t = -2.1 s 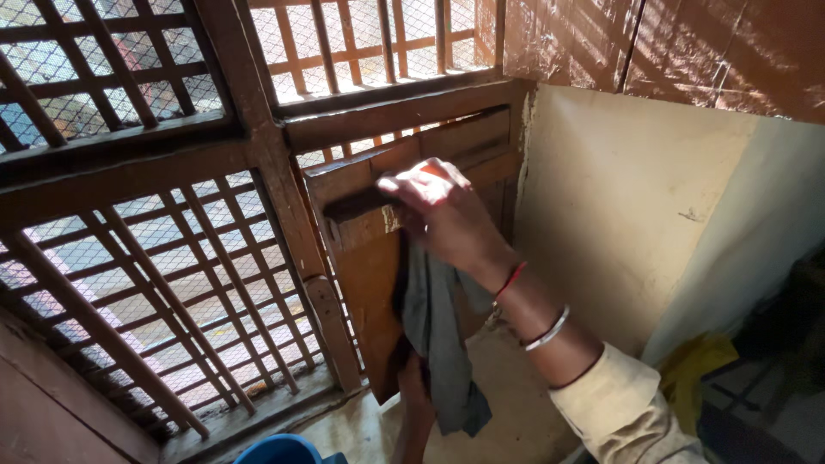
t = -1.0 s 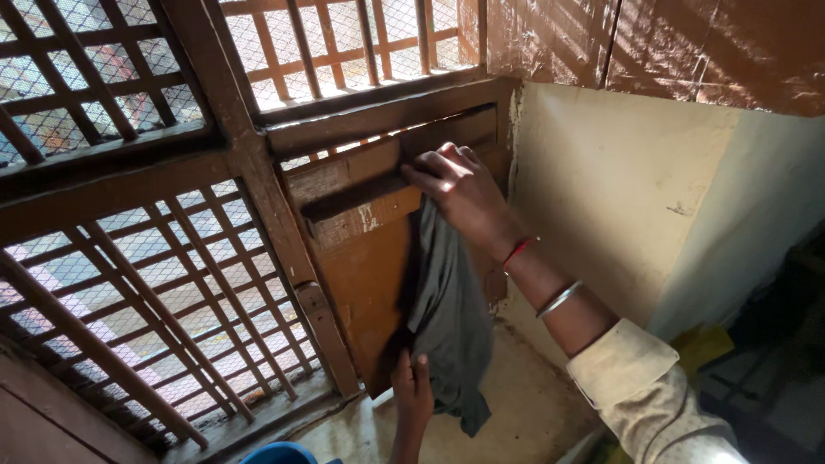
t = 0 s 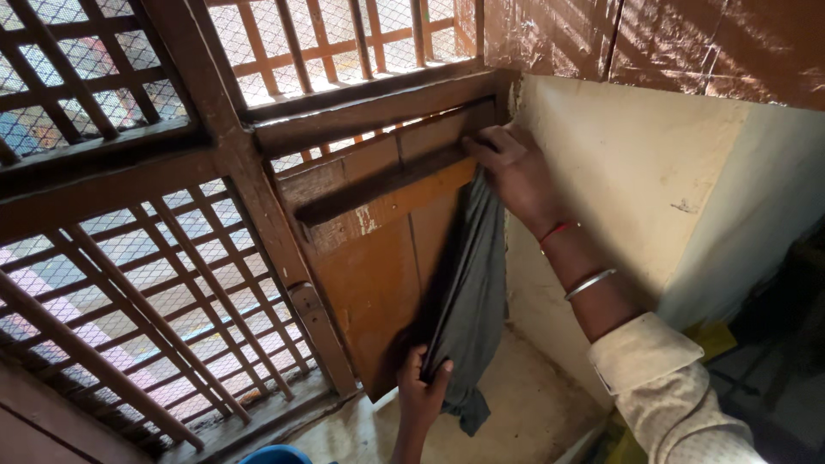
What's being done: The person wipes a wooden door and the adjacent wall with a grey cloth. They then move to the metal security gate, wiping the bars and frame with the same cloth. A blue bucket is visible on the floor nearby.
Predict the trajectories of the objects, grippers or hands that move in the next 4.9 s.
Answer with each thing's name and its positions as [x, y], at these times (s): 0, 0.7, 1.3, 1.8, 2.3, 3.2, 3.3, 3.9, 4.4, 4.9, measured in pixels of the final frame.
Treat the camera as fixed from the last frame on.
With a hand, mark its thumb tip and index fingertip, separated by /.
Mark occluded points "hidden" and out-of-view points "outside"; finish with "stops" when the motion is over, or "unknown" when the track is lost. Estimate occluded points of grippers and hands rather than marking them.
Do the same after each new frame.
grey cloth: [472, 304] [477, 303] [485, 336] [477, 372] [463, 377] [476, 319] [472, 304] [394, 298] [406, 294] [464, 287]
left hand: [449, 362]/[435, 351] [448, 362]/[432, 348] [431, 357]/[426, 348] [444, 366]/[442, 357] [422, 359]/[422, 352] [435, 363]/[424, 345] [441, 366]/[428, 347] [440, 376]/[423, 353] [430, 367]/[428, 349] [445, 376]/[438, 359]
right hand: [490, 165]/[466, 143] [511, 152]/[488, 131] [527, 218]/[518, 187] [452, 319]/[441, 307] [491, 368]/[470, 341] [518, 253]/[512, 229] [507, 250]/[508, 213] [351, 240]/[317, 204] [366, 220]/[348, 182] [473, 165]/[467, 139]

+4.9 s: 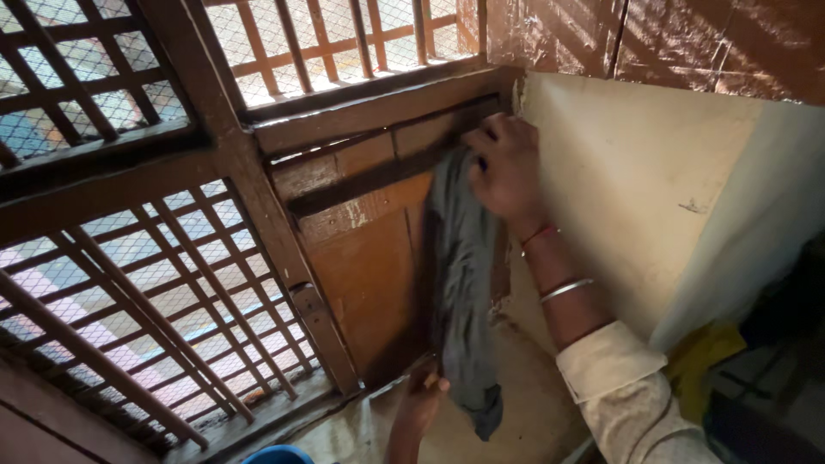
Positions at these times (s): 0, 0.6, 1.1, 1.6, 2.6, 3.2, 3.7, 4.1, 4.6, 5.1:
grey cloth: [464, 290] [479, 282] [402, 315] [463, 292] [440, 306] [445, 306] [342, 329] [387, 336] [457, 308] [464, 314]
left hand: [447, 377]/[440, 360] [455, 382]/[446, 368] [448, 372]/[441, 363] [440, 374]/[440, 366] [427, 365]/[413, 350] [448, 369]/[446, 352] [435, 369]/[429, 356] [437, 371]/[440, 363] [445, 378]/[439, 358] [454, 375]/[443, 352]
right hand: [474, 166]/[468, 140] [482, 157]/[477, 131] [377, 238]/[348, 204] [491, 177]/[495, 146] [489, 204]/[498, 181] [479, 220]/[488, 187] [348, 299]/[333, 276] [362, 282]/[342, 270] [478, 199]/[484, 182] [463, 214]/[490, 184]

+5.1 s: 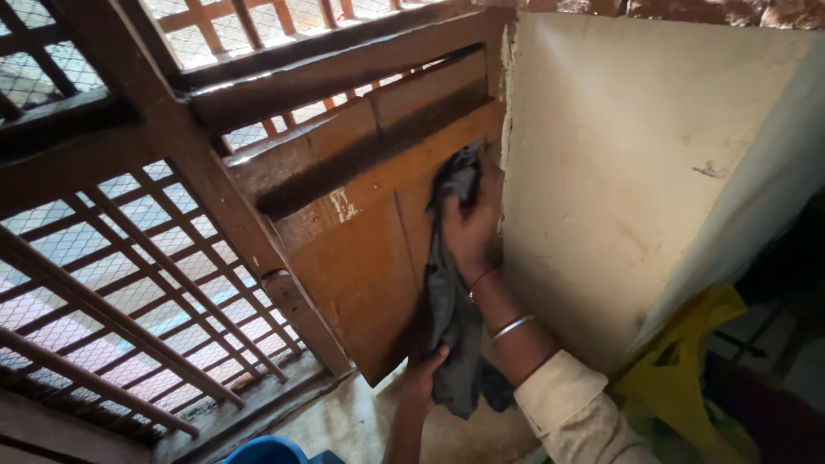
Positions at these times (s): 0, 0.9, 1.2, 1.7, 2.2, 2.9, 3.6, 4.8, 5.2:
grey cloth: [454, 299] [454, 291] [450, 286] [455, 302] [458, 291] [449, 296] [445, 338] [440, 358] [407, 324]
brown wooden shutter door: [387, 219] [383, 209] [382, 216] [388, 221] [391, 217] [387, 213] [390, 209] [390, 206] [389, 200]
left hand: [445, 352]/[434, 328] [437, 349]/[434, 334] [437, 351]/[424, 327] [434, 348]/[422, 327] [437, 346]/[414, 325] [433, 347]/[416, 317] [436, 345]/[411, 323] [435, 347]/[431, 332] [424, 346]/[417, 326]
right hand: [452, 186]/[482, 149] [474, 181]/[479, 168] [484, 154]/[492, 129] [476, 212]/[482, 187] [483, 192]/[487, 173] [475, 198]/[472, 176] [456, 254]/[445, 243] [418, 286]/[417, 282] [381, 231]/[371, 219]

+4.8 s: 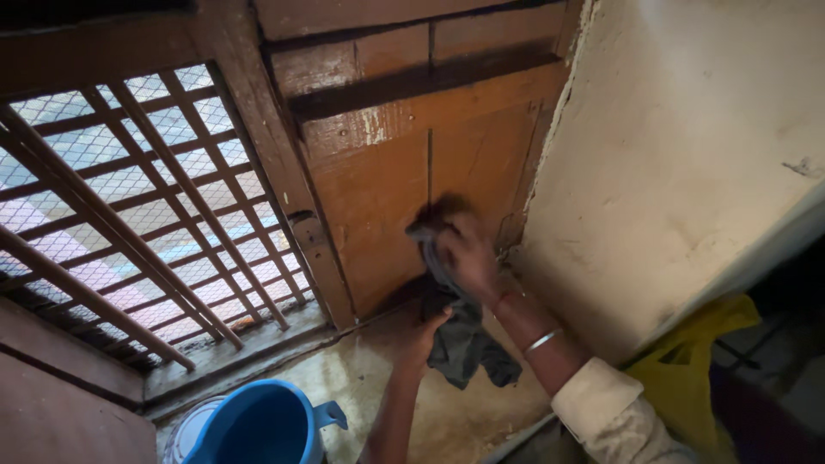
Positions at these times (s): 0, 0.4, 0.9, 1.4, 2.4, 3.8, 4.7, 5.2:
grey cloth: [458, 322] [439, 284] [453, 340] [452, 337] [416, 320] [447, 316] [463, 349] [468, 339]
brown wooden shutter door: [420, 160] [421, 153] [423, 156] [425, 160] [425, 153] [422, 158] [415, 160] [429, 176]
left hand: [449, 311]/[444, 296] [438, 308]/[430, 287] [459, 323]/[449, 298] [455, 325]/[446, 300] [445, 316]/[452, 308] [467, 336]/[469, 320] [474, 366]/[482, 346] [444, 322]/[431, 302]
right hand: [442, 247]/[444, 243] [423, 183]/[415, 168] [416, 291]/[394, 278] [415, 280]/[397, 273] [365, 253]/[335, 242] [429, 255]/[432, 245] [450, 294]/[443, 276] [532, 356]/[536, 335]

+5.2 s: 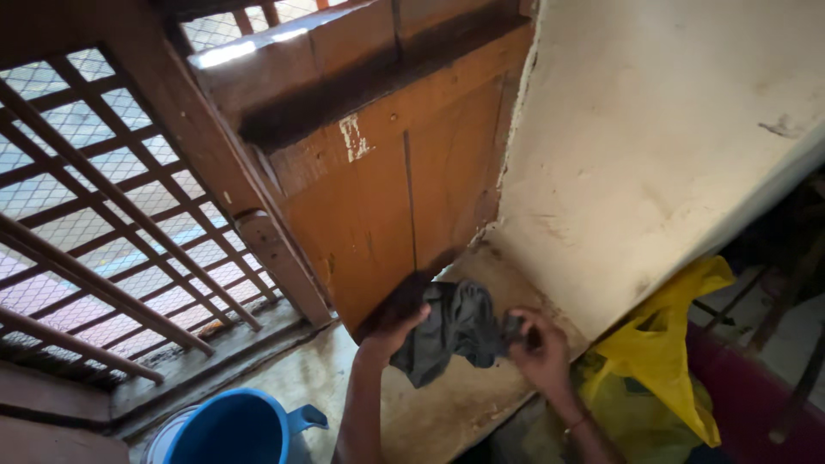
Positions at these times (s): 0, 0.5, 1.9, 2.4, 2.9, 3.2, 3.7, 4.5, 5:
grey cloth: [451, 326] [441, 334] [460, 318] [451, 309] [449, 314] [445, 335] [445, 318] [444, 309] [438, 333]
brown wooden shutter door: [397, 160] [389, 151] [377, 141] [382, 141] [383, 140] [378, 140] stops
left hand: [426, 310]/[412, 290] [397, 288]/[409, 281] [435, 298]/[417, 275] [434, 300]/[422, 293] [433, 303]/[418, 303] [424, 304]/[418, 296] [425, 303]/[415, 295] [424, 301]/[414, 290] [423, 308]/[414, 298]
right hand: [517, 338]/[518, 318] [493, 337]/[503, 334] [483, 272]/[479, 264] [478, 244]/[479, 240] [465, 246]/[469, 240] [424, 284]/[433, 267] [462, 253]/[469, 249] [463, 246]/[471, 235] [426, 284]/[420, 267]

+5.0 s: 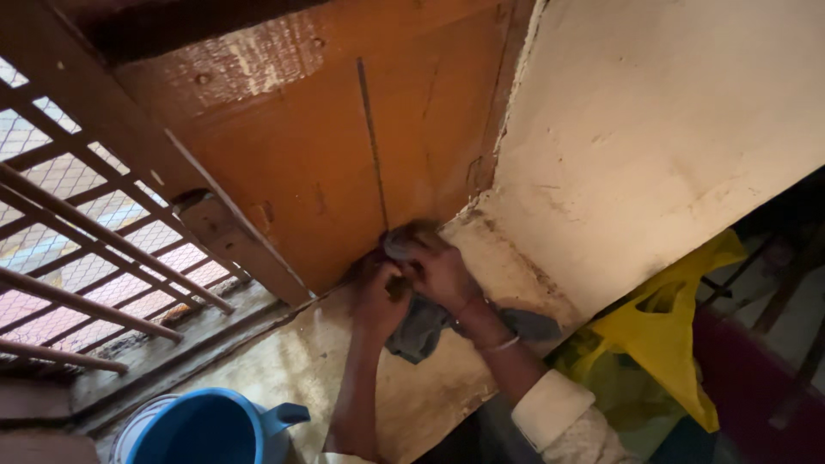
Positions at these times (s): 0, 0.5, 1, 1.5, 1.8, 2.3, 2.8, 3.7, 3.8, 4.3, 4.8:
grey cloth: [423, 316] [433, 289] [436, 283] [425, 308] [434, 281] [426, 288] [421, 301] [429, 278] [441, 273] [416, 306] [413, 296]
brown wooden shutter door: [356, 94] [362, 98] [362, 96] [360, 101] [369, 101] [367, 98] [367, 97] [367, 100] [370, 99] [363, 103] [381, 109]
left hand: [409, 285]/[400, 275] [412, 283]/[394, 252] [410, 279]/[388, 250] [408, 284]/[389, 257] [411, 286]/[389, 258] [411, 285]/[392, 259] [413, 282]/[392, 257] [415, 286]/[392, 259] [417, 283]/[391, 258] [417, 285]/[389, 261] [388, 271]/[381, 274]
right hand: [411, 262]/[405, 243] [444, 222]/[457, 211] [462, 217]/[475, 200] [421, 246]/[421, 232] [462, 209]/[471, 192] [433, 222]/[436, 212] [420, 234]/[419, 214] [441, 209]/[444, 188] [468, 189]/[479, 171] [398, 235]/[395, 212] [424, 217]/[427, 197]

